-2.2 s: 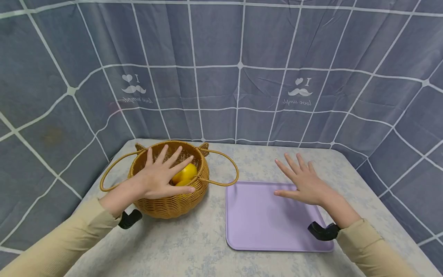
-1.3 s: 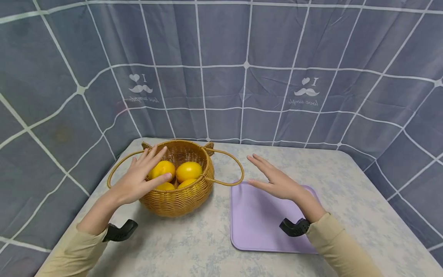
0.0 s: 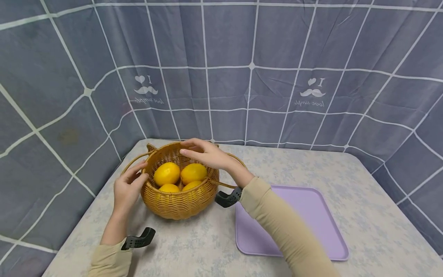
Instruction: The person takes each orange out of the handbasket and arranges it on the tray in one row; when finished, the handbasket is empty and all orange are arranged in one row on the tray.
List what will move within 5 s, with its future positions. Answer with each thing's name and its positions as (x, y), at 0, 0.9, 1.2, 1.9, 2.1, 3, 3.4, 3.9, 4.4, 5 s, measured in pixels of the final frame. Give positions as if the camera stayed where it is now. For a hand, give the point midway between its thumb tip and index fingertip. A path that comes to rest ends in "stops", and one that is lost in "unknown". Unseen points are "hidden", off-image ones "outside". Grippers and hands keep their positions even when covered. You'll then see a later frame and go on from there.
right hand: (179, 148) (150, 154) (153, 164) (156, 170) (157, 170) (159, 174) (160, 174) (160, 175) (160, 177) (163, 178)

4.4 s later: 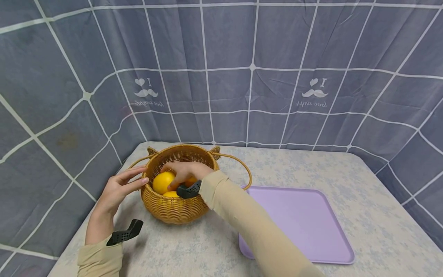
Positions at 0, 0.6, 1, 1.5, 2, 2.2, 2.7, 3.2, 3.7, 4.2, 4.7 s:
yellow-orange citrus fruit: (165, 182) (167, 182) (169, 180) (172, 176) (182, 170) (187, 168) (203, 162) (227, 161) (253, 166) (270, 178) (272, 190)
right hand: (161, 181) (164, 181) (166, 177) (170, 173) (183, 166) (188, 165) (206, 160) (231, 161) (258, 168) (275, 178) (277, 190)

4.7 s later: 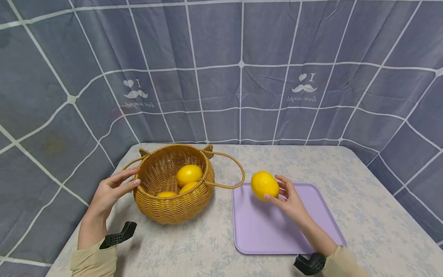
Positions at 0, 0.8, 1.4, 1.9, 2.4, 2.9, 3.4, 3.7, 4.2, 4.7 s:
yellow-orange citrus fruit: (264, 186) (257, 197) (249, 204) (247, 206) (243, 206) (244, 209) stops
right hand: (269, 186) (259, 196) (251, 203) (250, 206) (246, 206) stops

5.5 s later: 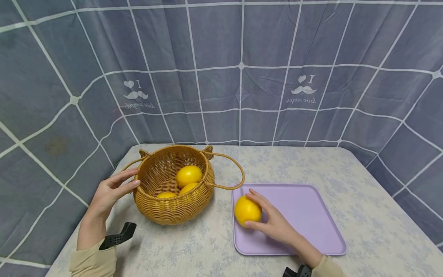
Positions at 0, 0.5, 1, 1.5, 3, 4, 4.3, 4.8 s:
yellow-orange citrus fruit: (248, 211) (255, 212) stops
right hand: (243, 209) (244, 204) (245, 197) (237, 177) (164, 141) (159, 165) (161, 167) (164, 171)

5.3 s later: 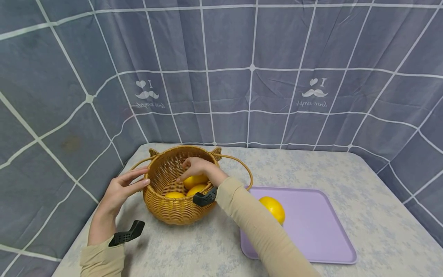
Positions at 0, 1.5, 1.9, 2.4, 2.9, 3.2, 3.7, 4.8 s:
yellow-orange citrus fruit: (195, 180) (184, 182) (182, 180) (178, 177) (181, 171) (189, 166) (220, 165) (294, 192)
right hand: (177, 174) (177, 185) (174, 183) (171, 180) (175, 170) (182, 165) (214, 162) (289, 183)

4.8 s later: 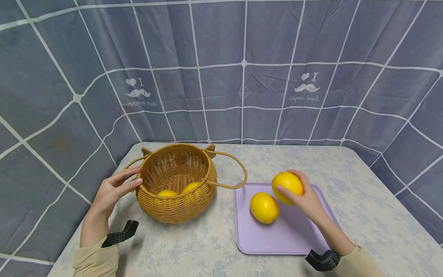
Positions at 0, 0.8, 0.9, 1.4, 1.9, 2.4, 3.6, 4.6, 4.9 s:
yellow-orange citrus fruit: (287, 188) (297, 200) (297, 201) (295, 205) stops
right hand: (283, 178) (294, 191) (294, 193) (292, 196) (288, 200) (288, 202) (271, 164) (199, 129) (181, 128)

